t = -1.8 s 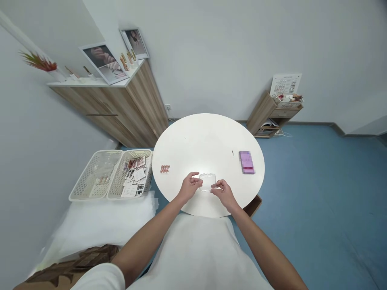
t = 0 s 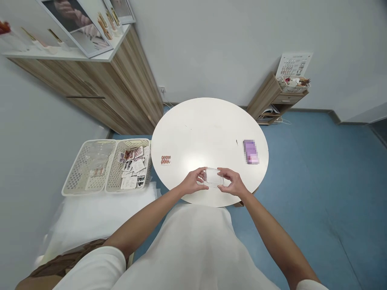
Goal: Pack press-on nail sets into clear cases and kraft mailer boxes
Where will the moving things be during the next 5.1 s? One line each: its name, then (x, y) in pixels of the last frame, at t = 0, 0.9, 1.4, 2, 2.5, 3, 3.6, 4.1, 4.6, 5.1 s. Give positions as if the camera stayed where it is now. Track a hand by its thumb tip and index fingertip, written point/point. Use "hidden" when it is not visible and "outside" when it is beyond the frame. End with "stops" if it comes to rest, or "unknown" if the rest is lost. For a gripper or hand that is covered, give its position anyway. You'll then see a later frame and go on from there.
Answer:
clear hinged plastic case: (213, 176) (212, 177) (212, 178) (213, 176) (212, 165) stops
left hand: (209, 189)/(210, 169) (207, 196)/(206, 175) (209, 192)/(207, 175) (210, 191)/(206, 178) (210, 181)/(207, 169) (210, 182)/(205, 169) (203, 181)/(200, 169) (170, 170)/(170, 166) (165, 167)/(163, 155) (164, 167)/(164, 157)
right hand: (220, 187)/(219, 175) (220, 176)/(219, 171) (217, 188)/(219, 181) (218, 187)/(219, 179) (217, 178)/(217, 169) (217, 181)/(219, 167) (223, 184)/(223, 170) (222, 172)/(227, 168) (179, 171)/(179, 161) (172, 166)/(175, 157)

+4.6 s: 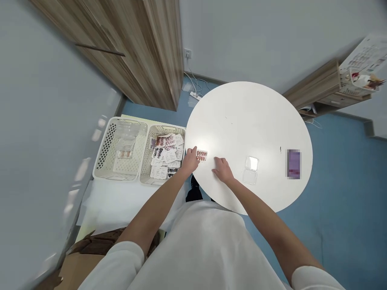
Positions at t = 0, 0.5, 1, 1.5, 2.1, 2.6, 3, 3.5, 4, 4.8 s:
clear hinged plastic case: (251, 170) (251, 170) (251, 170) (251, 170) (251, 170) (251, 170) (250, 171) (251, 174) (259, 187) (264, 208)
card of reddish press-on nails: (201, 155) (202, 156) (211, 162) (245, 182) (249, 176) (248, 177) (248, 177) (248, 179) (255, 191) (258, 211)
left hand: (199, 161)/(197, 148) (198, 162)/(199, 151) (208, 169)/(207, 155) (239, 188)/(243, 173) (242, 182)/(246, 169) (241, 183)/(246, 169) (242, 183)/(239, 172) (243, 184)/(240, 176) (250, 192)/(246, 185) (250, 213)/(246, 203)
right hand: (214, 169)/(214, 158) (206, 162)/(209, 152) (215, 170)/(217, 156) (249, 190)/(252, 174) (253, 184)/(252, 171) (252, 185)/(252, 171) (253, 184)/(254, 171) (253, 186)/(252, 174) (263, 195)/(261, 185) (277, 207)/(271, 194)

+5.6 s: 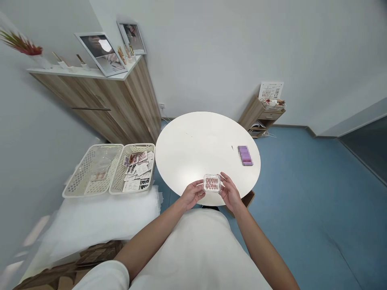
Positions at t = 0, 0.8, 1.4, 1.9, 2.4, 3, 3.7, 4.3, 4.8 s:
clear hinged plastic case: (212, 183) (219, 175) (218, 174) (200, 168) (169, 161) stops
card of reddish press-on nails: (212, 184) (220, 176) (218, 174) (200, 168) (168, 161) stops
left hand: (204, 186)/(203, 182) (218, 180)/(216, 180) (216, 180)/(212, 177) (201, 178)/(195, 170) (171, 166)/(164, 163) (170, 169)/(161, 161) (176, 176)/(165, 168) (180, 204)/(174, 194) (145, 241)/(141, 228)
right hand: (222, 182)/(221, 175) (226, 178)/(228, 176) (223, 178)/(224, 176) (205, 172)/(207, 170) (174, 168)/(176, 161) (170, 169)/(175, 159) (189, 179)/(187, 168) (193, 195)/(188, 190) (168, 219)/(161, 216)

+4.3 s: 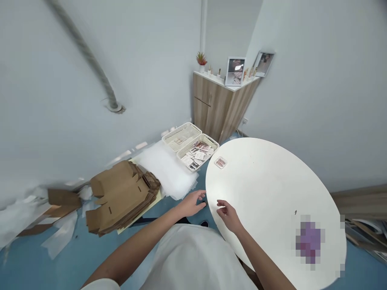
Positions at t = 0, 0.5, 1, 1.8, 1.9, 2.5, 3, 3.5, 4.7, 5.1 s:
white foam wrapping sheet: (166, 168) (166, 168) (165, 167) (165, 168) (166, 169) (163, 165) (163, 163) (183, 175) (256, 213) (251, 214)
left hand: (206, 204)/(207, 192) (173, 200)/(177, 190) (147, 193)/(150, 186) unknown
right hand: (219, 210)/(218, 201) (191, 204)/(189, 197) (158, 194)/(157, 186) (164, 185)/(162, 181) (165, 185)/(163, 181) (166, 169)/(168, 171) (154, 184)/(155, 180) (185, 186)/(201, 170) (279, 222)/(275, 220) (271, 223)/(282, 222)

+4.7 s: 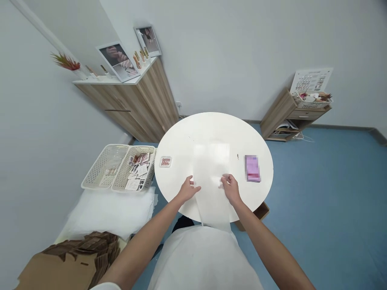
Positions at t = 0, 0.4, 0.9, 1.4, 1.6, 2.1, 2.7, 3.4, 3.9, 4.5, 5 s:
clear hinged plastic case: (165, 162) (165, 162) (165, 162) (165, 162) (165, 162) (165, 162) (165, 162) (165, 162) (171, 165) (208, 185) (209, 186)
card of reddish press-on nails: (165, 162) (165, 162) (165, 162) (165, 162) (165, 162) (165, 162) (165, 162) (168, 164) (170, 165) (208, 186) (209, 188)
left hand: (199, 187)/(193, 177) (194, 188)/(193, 183) (192, 193)/(194, 182) (192, 205)/(196, 191) (191, 207)/(195, 193) (194, 204)/(197, 191) (195, 205)/(197, 192) (164, 172)/(161, 163) (168, 175)/(168, 165) (202, 197)/(204, 185) (204, 199)/(204, 186)
right hand: (223, 178)/(222, 177) (224, 180)/(231, 172) (214, 213)/(213, 196) (218, 218)/(216, 199) (220, 222)/(215, 200) (221, 216)/(218, 201) (220, 208)/(219, 199) (167, 174)/(172, 165) (172, 177)/(175, 167) (215, 201)/(213, 188) (215, 202)/(213, 190)

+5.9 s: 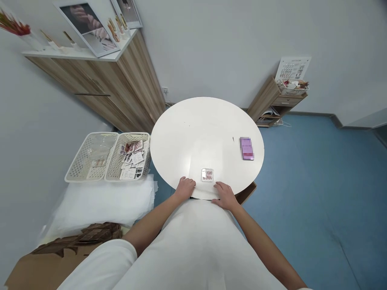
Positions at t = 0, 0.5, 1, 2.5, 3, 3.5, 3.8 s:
left hand: (193, 187)/(195, 188) (192, 178)/(192, 175) (195, 179)/(202, 176) (196, 172)/(195, 175) (191, 173)/(191, 170) (201, 186)/(205, 176) (202, 190)/(204, 184)
right hand: (214, 198)/(214, 189) (220, 183)/(219, 186) (215, 184)/(210, 182) (212, 173)/(210, 173) (215, 175)/(215, 172) (209, 188)/(207, 180) (210, 191)/(208, 184)

